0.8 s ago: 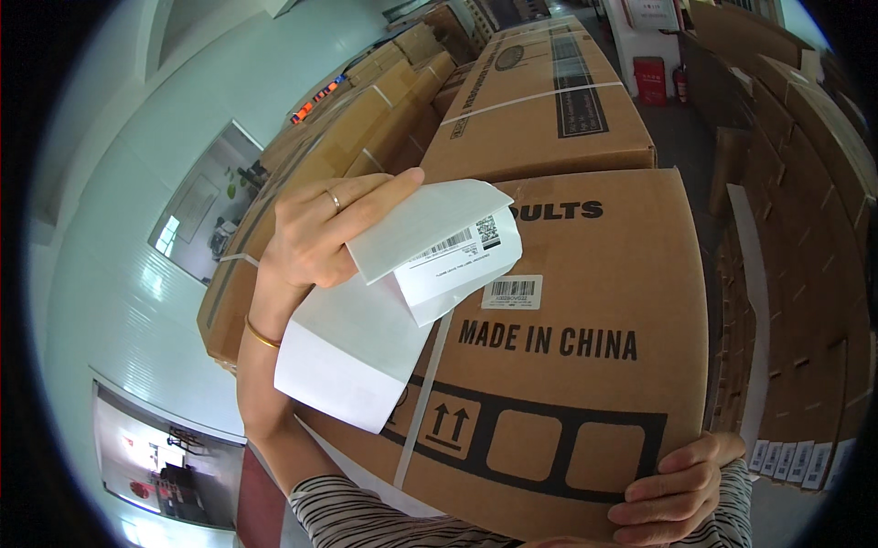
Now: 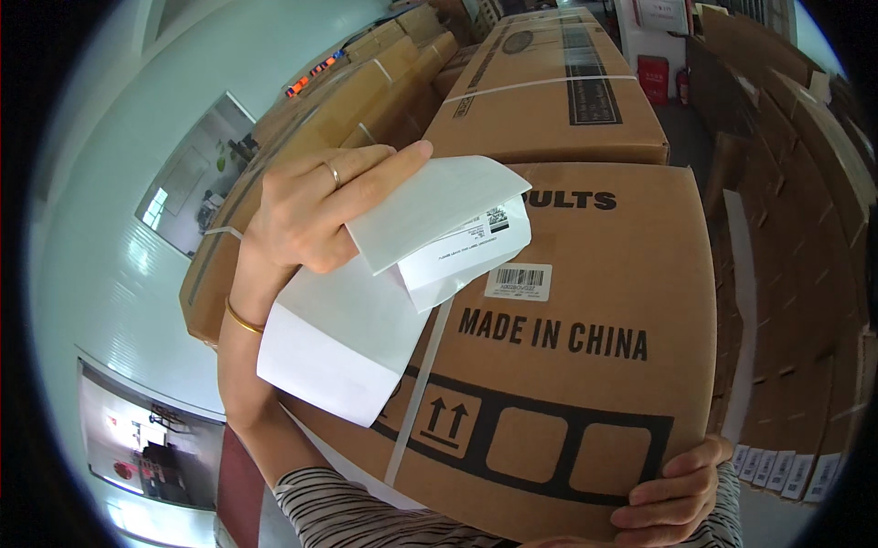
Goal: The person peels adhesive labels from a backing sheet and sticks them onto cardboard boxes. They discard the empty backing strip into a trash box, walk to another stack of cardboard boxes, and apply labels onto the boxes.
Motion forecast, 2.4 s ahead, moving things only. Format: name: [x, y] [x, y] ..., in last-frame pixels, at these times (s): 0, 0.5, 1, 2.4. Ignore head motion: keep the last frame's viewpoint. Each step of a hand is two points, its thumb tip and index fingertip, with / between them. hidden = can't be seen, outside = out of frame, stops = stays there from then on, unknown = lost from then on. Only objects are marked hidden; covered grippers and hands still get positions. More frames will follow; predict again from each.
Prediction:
white label backing strip: [384, 281] [384, 282] [385, 280] [336, 272]
left hand: [402, 202]/[418, 151] [400, 204]/[418, 152] [397, 202]/[422, 145] [285, 190]/[291, 146]

